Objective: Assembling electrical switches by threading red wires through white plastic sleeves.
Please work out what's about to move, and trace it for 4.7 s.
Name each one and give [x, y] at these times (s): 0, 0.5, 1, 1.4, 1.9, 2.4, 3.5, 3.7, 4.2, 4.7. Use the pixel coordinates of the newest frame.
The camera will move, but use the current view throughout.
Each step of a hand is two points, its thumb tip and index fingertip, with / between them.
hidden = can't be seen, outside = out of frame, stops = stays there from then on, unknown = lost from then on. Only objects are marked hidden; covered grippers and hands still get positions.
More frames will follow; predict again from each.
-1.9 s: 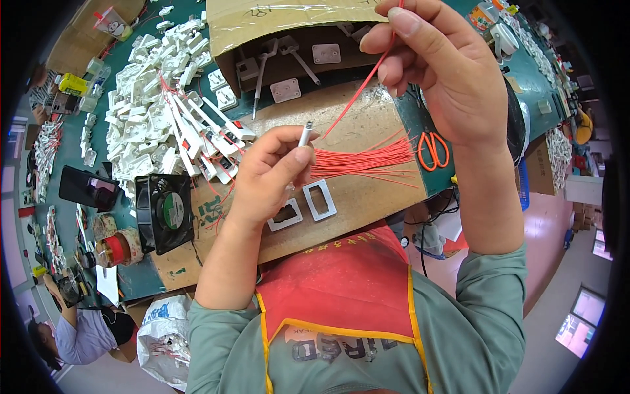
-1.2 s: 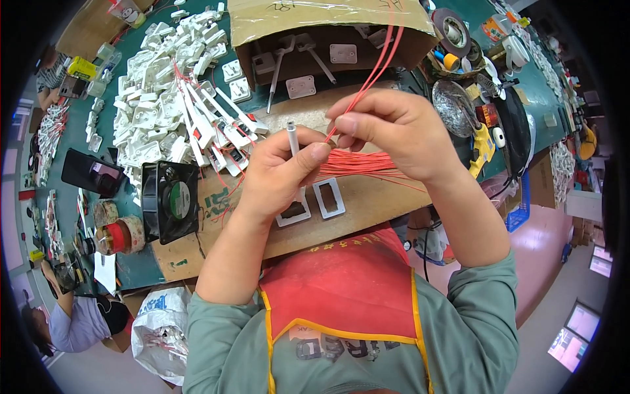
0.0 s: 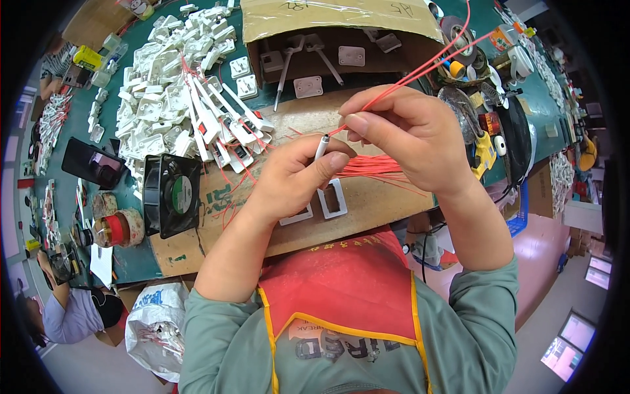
white plastic switch housing with tube stem: [320, 152] [322, 153] [325, 152] [333, 159] [319, 147] hidden [326, 144] [328, 150] [283, 146] [267, 126]
pair of red wires: [399, 86] [429, 112] [454, 148] [405, 91] [401, 93] [377, 87] [402, 113] [386, 137] [301, 168] [308, 167]
left hand: [341, 159]/[348, 157] [344, 157]/[354, 157] [347, 158]/[357, 158] [354, 170]/[355, 162] [329, 152]/[335, 132] [321, 146]/[335, 147] [340, 154]/[346, 145] [341, 159]/[348, 150] [261, 111]/[282, 99] [197, 112]/[196, 91]
right hand: [357, 121]/[348, 111] [361, 139]/[353, 125] [365, 151]/[357, 138] [363, 132]/[357, 123] [340, 142]/[333, 131] [378, 103]/[352, 96] [376, 127]/[365, 115] [362, 141]/[352, 132] [320, 119]/[313, 91] [308, 152]/[303, 150]

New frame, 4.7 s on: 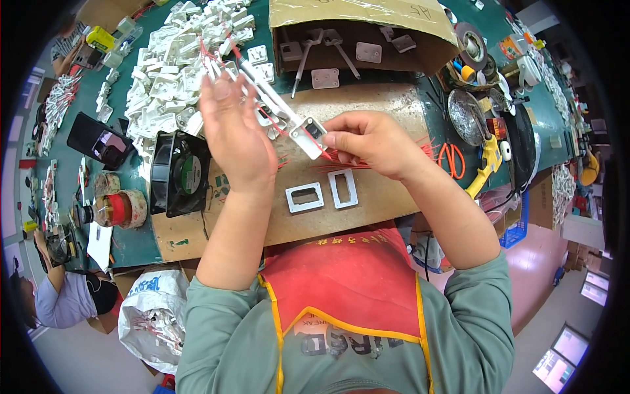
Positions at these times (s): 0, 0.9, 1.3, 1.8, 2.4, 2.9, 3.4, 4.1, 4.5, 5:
white plastic switch housing with tube stem: [285, 110] [240, 65] stops
white plastic switch housing with tube stem: hidden [308, 54] [321, 84] [326, 106] [326, 109] [319, 116] [322, 119] [328, 108] [315, 107] [333, 107]
black and red rocker switch: hidden hidden [302, 73] [308, 97] [309, 105] [308, 108] [308, 111] [315, 97] [313, 95] [333, 113]
left hand: [219, 87]/[218, 70] [284, 113]/[266, 76] [281, 88]/[272, 69] [293, 100]/[303, 83] [290, 101]/[307, 85] [284, 103]/[296, 88] [289, 103]/[303, 88] [302, 95]/[313, 83] [301, 98]/[313, 80] [325, 110]/[327, 103]
right hand: [325, 139]/[319, 138] [292, 79]/[293, 76] [366, 138]/[360, 133] [380, 149]/[371, 125] [360, 137]/[345, 115] [359, 142]/[342, 119] [360, 149]/[345, 125] [360, 136]/[344, 124] [348, 143]/[333, 140] [349, 117]/[340, 118]

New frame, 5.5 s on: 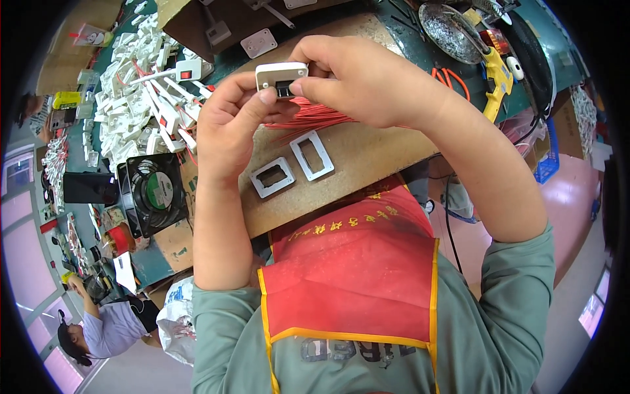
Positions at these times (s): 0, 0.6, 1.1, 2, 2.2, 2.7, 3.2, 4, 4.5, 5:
white plastic switch housing with tube stem: [290, 75] [282, 70] [284, 66] [296, 68] [293, 72] [284, 71] [283, 67] [272, 77] [265, 69] [253, 74]
black and red rocker switch: [283, 89] [271, 80] [277, 79] [289, 82] [287, 84] [274, 81] [266, 79] [267, 86] [255, 80] [232, 77]
left hand: [266, 90]/[274, 80] [260, 85]/[264, 75] [263, 85]/[265, 74] [268, 92]/[272, 79] [269, 95]/[271, 85] [262, 88]/[261, 80] [252, 88]/[255, 76] [275, 94]/[259, 74] [260, 87]/[242, 64] [239, 88]/[227, 65]
right hand: [302, 84]/[304, 72] [288, 77]/[297, 62] [293, 74]/[305, 64] [304, 76]/[312, 67] [305, 81]/[316, 70] [296, 79]/[305, 69] [296, 77]/[299, 64] [291, 87]/[291, 73] [277, 77]/[284, 68] [247, 89]/[242, 56]

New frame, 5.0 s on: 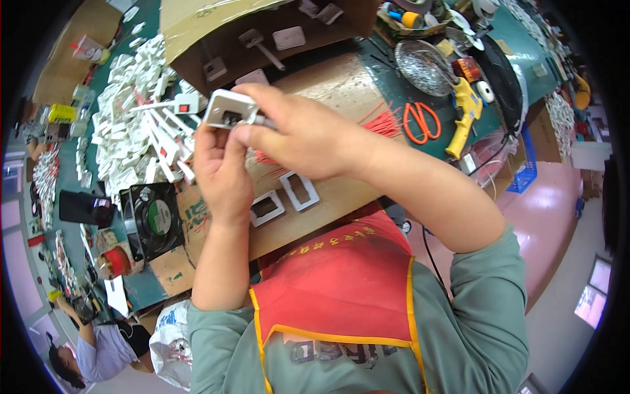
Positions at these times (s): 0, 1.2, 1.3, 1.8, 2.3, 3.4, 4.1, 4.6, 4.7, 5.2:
white plastic switch housing with tube stem: [250, 116] [178, 116] [193, 109] [247, 123] [271, 94] [273, 102] [264, 90] [258, 90] stops
black and red rocker switch: [231, 118] [181, 121] [191, 117] [258, 127] [273, 121] [281, 126] [269, 115] [264, 115] [262, 116] [259, 117]
left hand: [238, 129]/[226, 106] [179, 136]/[178, 117] [192, 129]/[185, 109] [257, 134]/[253, 113] [268, 138]/[267, 109] [281, 145]/[286, 123] [274, 134]/[273, 109] [277, 141]/[258, 106] [275, 140]/[255, 106] [271, 141]/[251, 105]
right hand: [246, 132]/[240, 99] [188, 128]/[184, 102] [214, 128]/[205, 104] [264, 113]/[240, 97] [276, 107]/[275, 105] [279, 110]/[278, 117] [286, 125]/[277, 107] [286, 127]/[275, 112] [286, 128]/[277, 115] [286, 130]/[271, 115]

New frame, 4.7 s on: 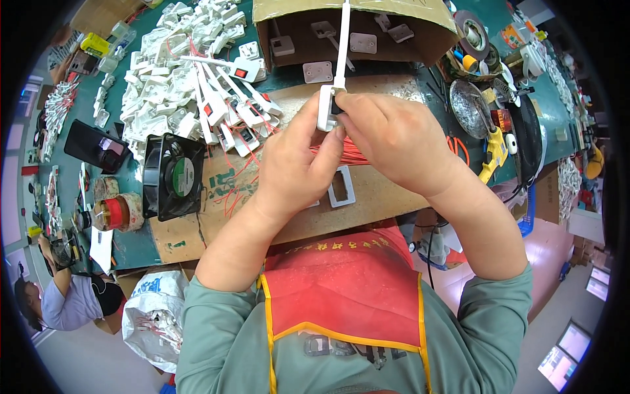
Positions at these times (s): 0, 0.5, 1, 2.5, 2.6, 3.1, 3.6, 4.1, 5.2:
white plastic switch housing with tube stem: [340, 81] [337, 80] [331, 80] [351, 93] [352, 95] [351, 70] hidden hidden hidden
black and red rocker switch: [336, 106] [333, 106] hidden [348, 119] hidden hidden hidden hidden [369, 123]
white plastic switch housing with tube stem: [330, 37] [330, 37] [330, 37] [330, 37] [330, 37] [330, 37] [332, 39] [372, 143] [325, 109]
left hand: [340, 133]/[330, 94] [336, 132]/[328, 92] [332, 130]/[324, 92] [337, 126]/[351, 103] [336, 127]/[351, 106] [329, 112]/[321, 94] [335, 119]/[327, 97] [359, 150]/[358, 120] [320, 106]/[333, 102]
right hand: [356, 125]/[354, 110] [355, 127]/[349, 109] [345, 126]/[346, 112] [361, 126]/[345, 107] [370, 118]/[353, 105] [361, 61]/[358, 70] [354, 60]/[359, 51] [410, 76]/[402, 80] [382, 108]/[359, 118]

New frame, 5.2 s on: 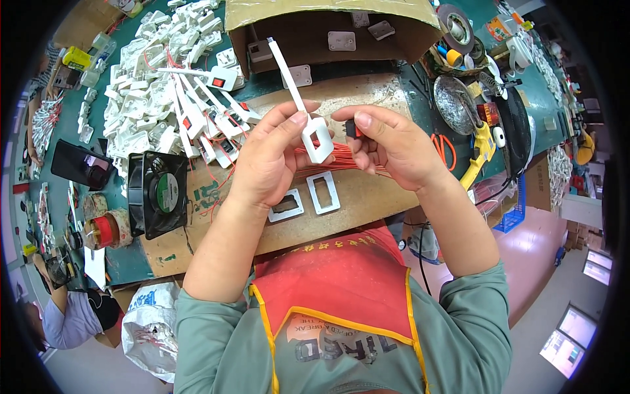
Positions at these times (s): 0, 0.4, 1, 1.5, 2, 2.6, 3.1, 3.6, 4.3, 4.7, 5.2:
black and red rocker switch: [350, 128] [337, 139] [321, 138] hidden hidden [300, 160] hidden hidden hidden hidden hidden
white plastic switch housing with tube stem: [304, 116] [305, 113] [303, 112] [292, 100] [286, 96] [277, 119] [328, 133] [337, 137] [338, 138] [340, 141] [332, 139]
pair of red wires: hidden hidden hidden hidden hidden [394, 138] [434, 40] [418, 31] [417, 40] [388, 45] [407, 44]
left hand: [299, 114]/[313, 108] [301, 113]/[315, 107] [302, 114]/[315, 107] [307, 120]/[295, 92] [289, 109]/[283, 88] [296, 119]/[315, 114] [332, 147]/[339, 133] [342, 154]/[345, 141] [340, 154]/[342, 141] stops
right hand: [363, 112]/[340, 123] [346, 134]/[333, 130] [332, 137]/[334, 136] [369, 129]/[369, 125] [385, 157]/[387, 152] [426, 134]/[428, 132] [436, 47]/[417, 42] [425, 36]/[403, 31] [417, 50]/[403, 43] [392, 60]/[382, 47] [407, 53]/[393, 44]

